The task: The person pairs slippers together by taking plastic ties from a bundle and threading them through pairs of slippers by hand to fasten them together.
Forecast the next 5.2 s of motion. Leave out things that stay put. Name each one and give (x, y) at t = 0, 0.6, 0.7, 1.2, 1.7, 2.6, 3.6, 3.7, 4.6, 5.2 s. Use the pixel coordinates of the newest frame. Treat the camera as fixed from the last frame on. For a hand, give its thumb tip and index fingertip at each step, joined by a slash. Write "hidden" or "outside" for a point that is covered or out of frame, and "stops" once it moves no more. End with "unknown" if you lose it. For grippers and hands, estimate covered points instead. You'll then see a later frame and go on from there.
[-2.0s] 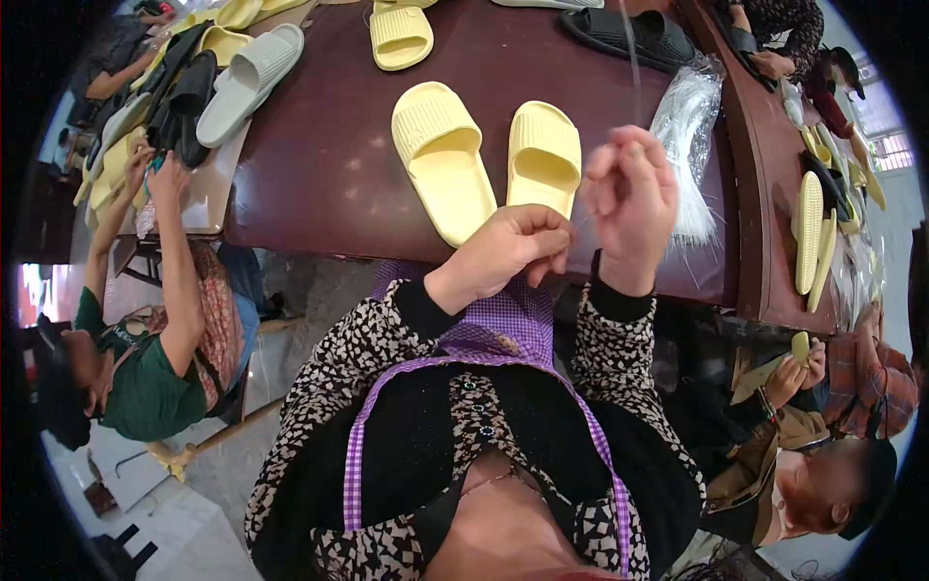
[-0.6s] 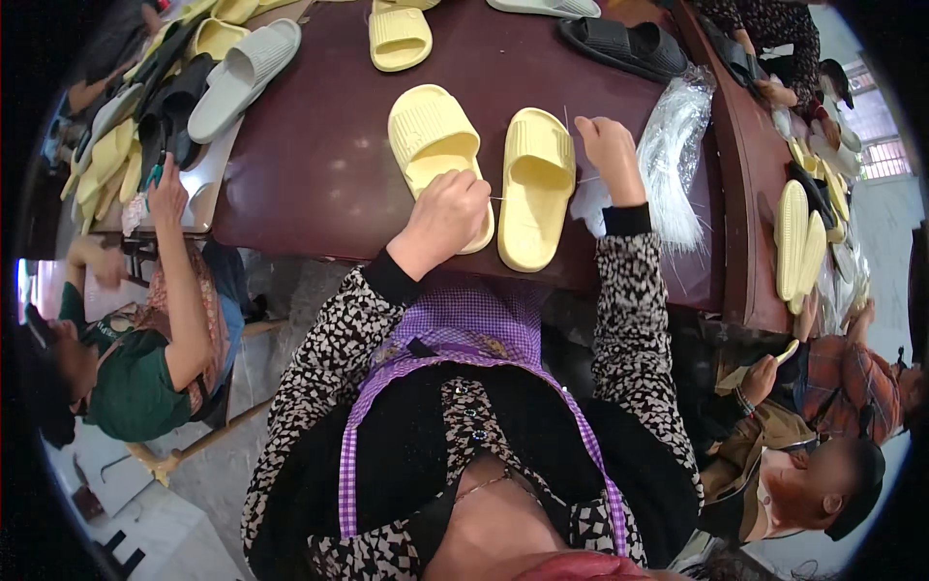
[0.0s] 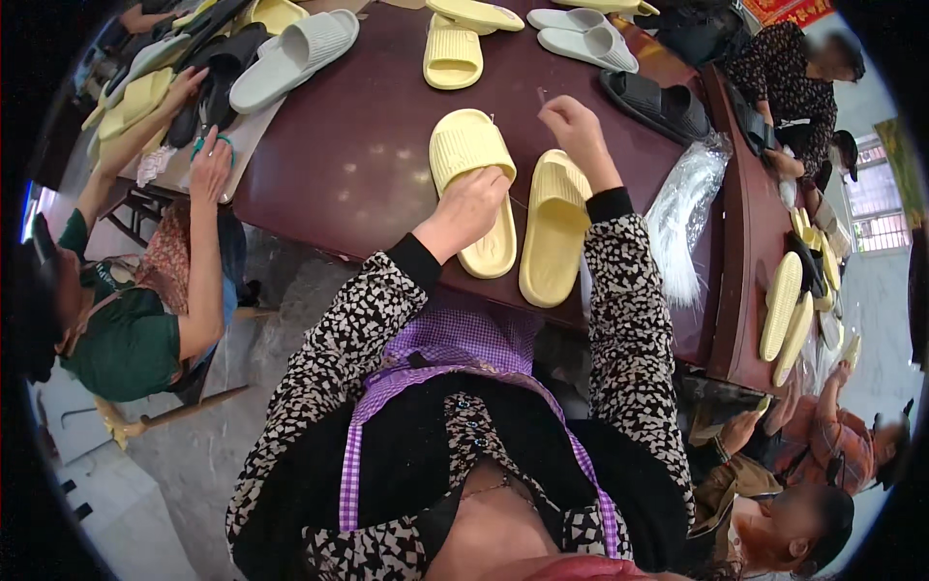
yellow slipper: (473, 189) (479, 185) (481, 186) (475, 221) (464, 232) (469, 233) (488, 212) (500, 202) (776, 194) hidden
yellow slipper: (555, 227) (555, 227) (555, 227) (539, 224) (518, 230) (511, 234) (542, 217) (551, 215) (781, 236) hidden
thin clear plastic tie: (543, 145) (516, 143) (523, 140) (540, 133) (528, 136) (526, 149) (512, 137) (523, 129) hidden hidden
left hand: (497, 196)/(503, 190) (501, 190)/(508, 181) (505, 191)/(513, 179) (538, 137)/(540, 136) (524, 134)/(524, 136) (523, 145)/(524, 147) (444, 148)/(442, 134) (447, 159)/(446, 146) (456, 160)/(457, 148) (461, 159)/(461, 144)
right hand: (550, 114)/(549, 113) (517, 111)/(514, 108) (531, 110)/(528, 106) (552, 129)/(552, 124) (548, 146)/(547, 142) (544, 153)/(543, 154) (563, 198)/(569, 179) (550, 202)/(559, 176) (800, 207)/(809, 208) (697, 290)/(703, 286)

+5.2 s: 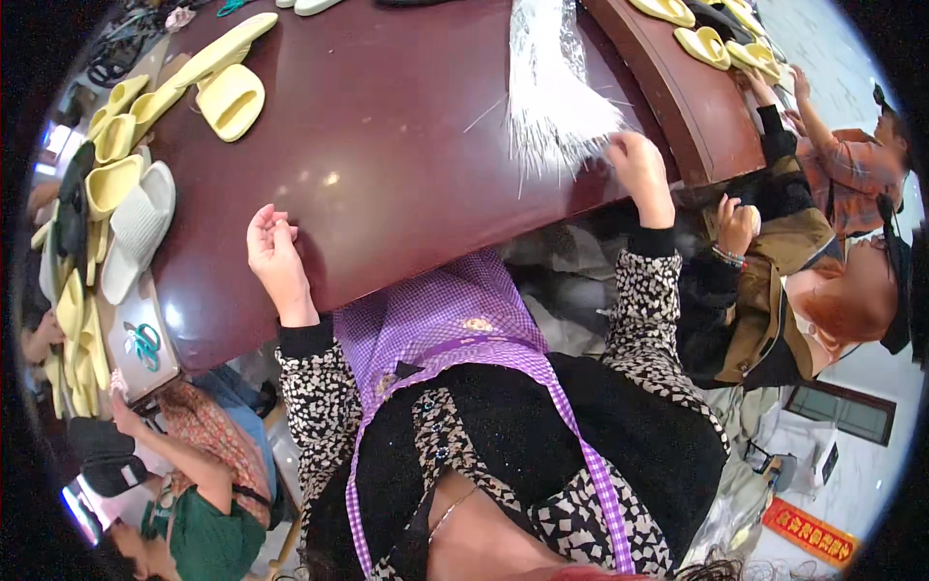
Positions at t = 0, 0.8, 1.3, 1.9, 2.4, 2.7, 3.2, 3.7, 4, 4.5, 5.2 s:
thin clear plastic tie: hidden hidden hidden (562, 126) (498, 146) (487, 138) (467, 137) (380, 198) (271, 288) (299, 256) (398, 69)
left hand: (282, 220)/(273, 205) (328, 213)/(323, 197) (334, 219)/(330, 201) (328, 214)/(323, 197) (434, 181)/(432, 155) (473, 178)/(482, 159) (440, 182)/(449, 178) (298, 262)/(289, 249) (248, 305)/(237, 298) (295, 267)/(292, 261) (251, 289)/(247, 279)
right hand: (608, 146)/(613, 137) (591, 153)/(598, 156) (580, 119)/(582, 118) (578, 124)/(578, 116) (506, 202)/(506, 188) (490, 218)/(489, 206) (511, 106)/(506, 63) (511, 90)/(511, 54) (510, 88)/(511, 53) (371, 231)/(344, 222) (430, 46)/(411, 49)

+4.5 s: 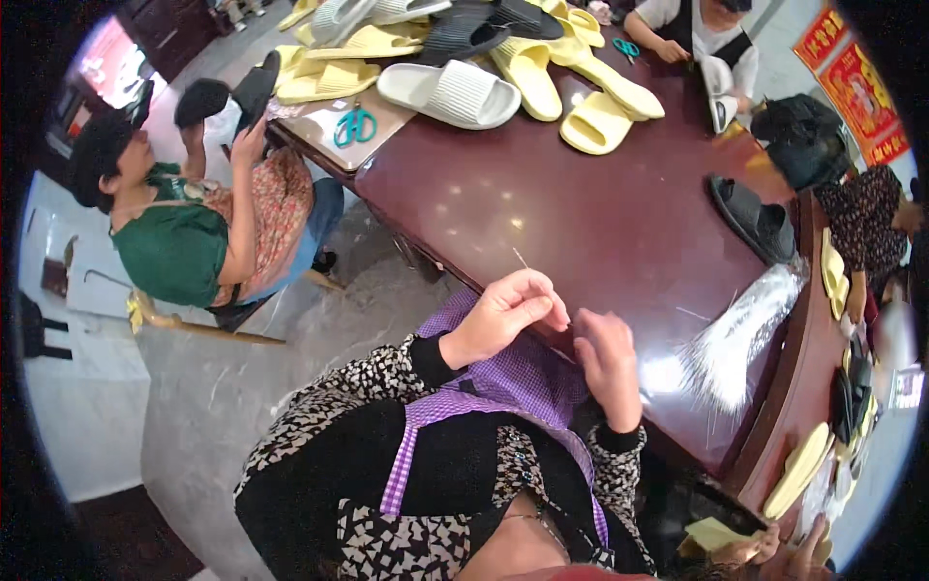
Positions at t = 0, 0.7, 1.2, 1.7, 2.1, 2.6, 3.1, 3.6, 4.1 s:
black slipper: hidden hidden (349, 157) (349, 157) (491, 178) (491, 196) (598, 261) stops
black slipper: hidden hidden (394, 137) (394, 137) (539, 206) (619, 256) (634, 309) stops
thin clear plastic tie: (543, 295) (693, 284) (715, 284) (667, 289) (604, 200) (684, 213) (723, 263) (665, 293) (676, 280)
left hand: (544, 299)/(548, 294) (492, 261)/(499, 254) (432, 261)/(434, 252) (420, 228)/(409, 213) (440, 163)/(435, 154) (428, 180)/(429, 165) (593, 191)/(603, 174) (662, 281)/(664, 281) (644, 302)/(644, 308)
right hand: (585, 340)/(585, 316) (718, 293)/(711, 283) (707, 301)/(701, 291) (668, 282)/(662, 274) (590, 240)/(585, 235) (685, 271)/(679, 267) (727, 262)/(727, 254) (669, 312)/(655, 306) (624, 349)/(612, 345)

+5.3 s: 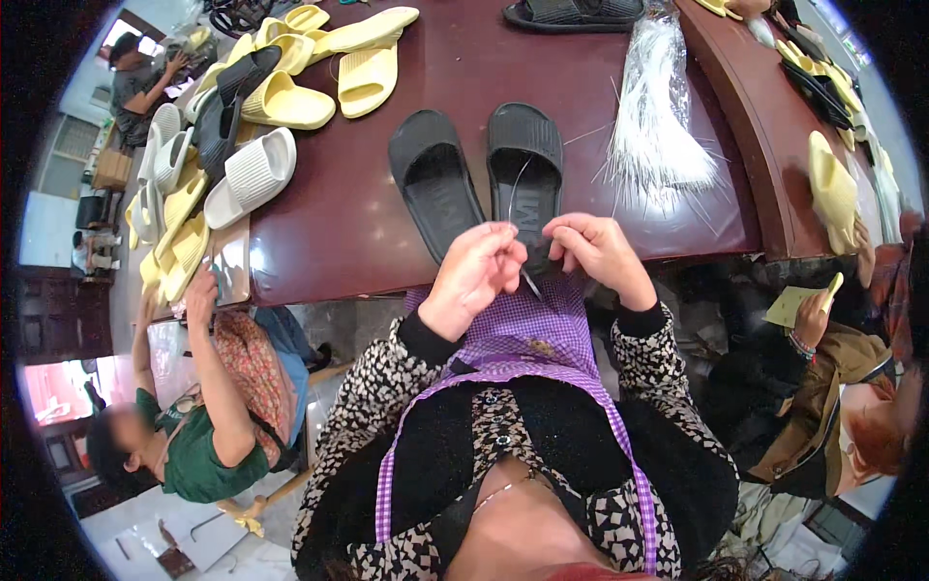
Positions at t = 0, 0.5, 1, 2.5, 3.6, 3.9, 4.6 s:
black slipper: (437, 186) (437, 186) (437, 186) (437, 186) (449, 195) (453, 208) (467, 239)
black slipper: (524, 182) (524, 182) (545, 185) (542, 195) (524, 202) (521, 204) (536, 230)
thin clear plastic tie: (517, 196) (568, 226) (550, 139) (523, 181) (441, 98) (434, 96) (465, 117)
left hand: (507, 228)/(513, 232) (526, 166)/(533, 175) (552, 189)/(559, 186) (470, 227)/(485, 232) (460, 161)/(469, 168) (427, 128)/(431, 122) (443, 125)/(450, 126)
right hand: (558, 232)/(546, 236) (547, 100)/(543, 96) (538, 105)/(541, 104) (544, 102)/(546, 93) (440, 91)/(442, 88) (445, 103)/(447, 99) (477, 124)/(475, 124)

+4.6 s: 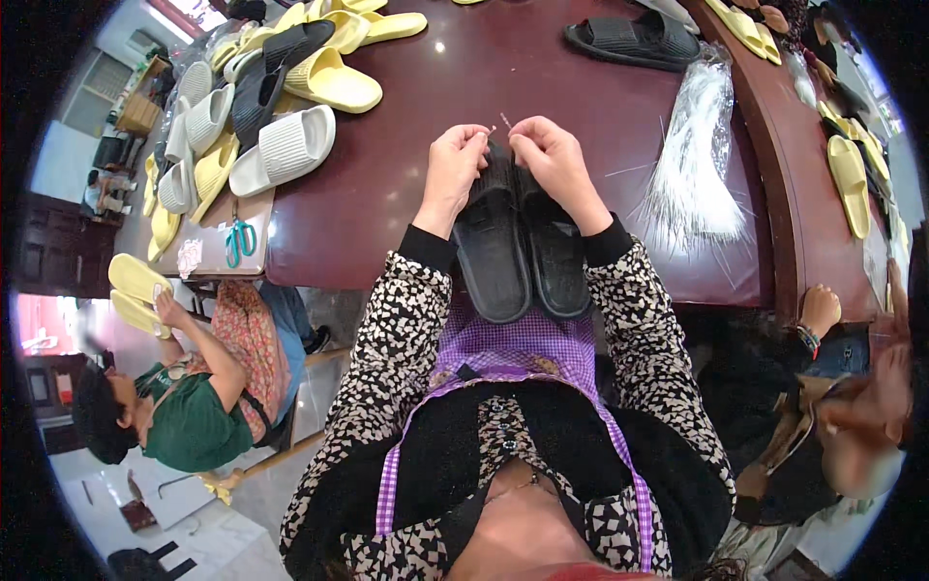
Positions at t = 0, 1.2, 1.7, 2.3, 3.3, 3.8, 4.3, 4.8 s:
black slipper: (556, 240) (556, 235) (550, 247) (555, 252) (558, 242) (557, 241) (552, 231) (557, 190)
thin clear plastic tie: (505, 128) (495, 134) (509, 150) (506, 152) (503, 153) (502, 156) (502, 125) (513, 138)
left hand: (484, 132)/(490, 134) (487, 135)/(492, 136) (501, 152)/(505, 154) (501, 154)/(503, 156) (494, 152)/(498, 155) (495, 154)/(497, 155) (460, 137)/(466, 130) (418, 184)/(418, 175)
right hand: (515, 136)/(514, 135) (509, 141)/(505, 141) (516, 150)/(515, 154) (516, 151)/(516, 153) (513, 153)/(512, 153) (511, 154)/(510, 154) (533, 135)/(528, 130) (512, 211)/(526, 172)

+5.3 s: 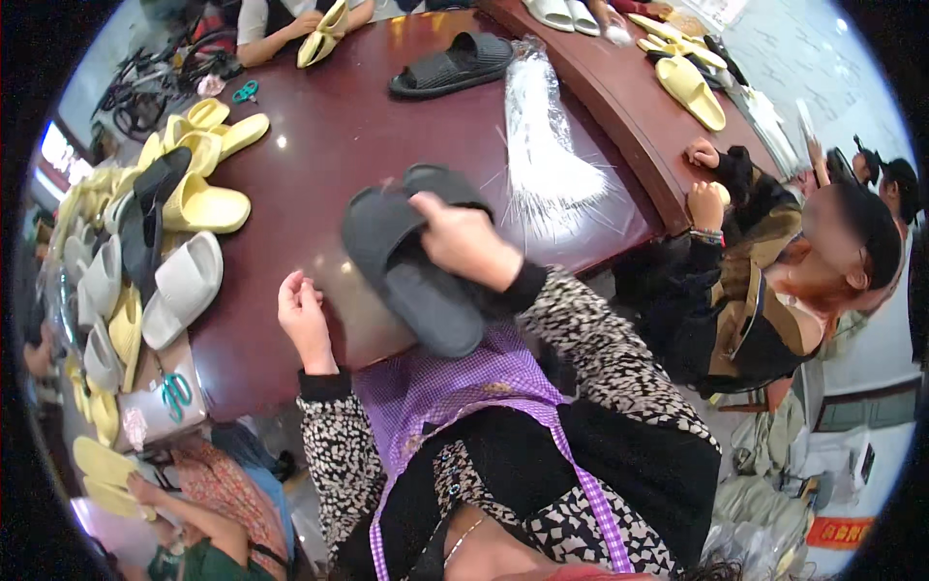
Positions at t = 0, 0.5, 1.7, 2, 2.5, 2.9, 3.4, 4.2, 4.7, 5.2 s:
black slipper: (411, 273) (630, 100) hidden hidden hidden hidden hidden hidden hidden hidden
black slipper: (457, 218) (669, 136) hidden hidden hidden hidden hidden hidden hidden hidden
thin clear plastic tie: hidden hidden hidden hidden hidden hidden (530, 201) (506, 201) (462, 212) (327, 321)
left hand: (304, 283)/(301, 274) (217, 425)/(137, 294) (430, 352)/(432, 330) (419, 365)/(420, 351) (442, 357)/(445, 345) (445, 357)/(448, 343) (451, 364)/(454, 352) (483, 251)/(479, 246) (398, 301)/(399, 305) (296, 374)/(303, 377)
right hand: (434, 228)/(421, 200) (669, 80)/(670, 66) (546, 172)/(538, 158) (591, 197)/(592, 188) (590, 202)/(594, 194) (560, 180)/(555, 168) (549, 195)/(546, 190) (524, 193)/(519, 159) (529, 167)/(532, 133) (530, 162)/(541, 133)

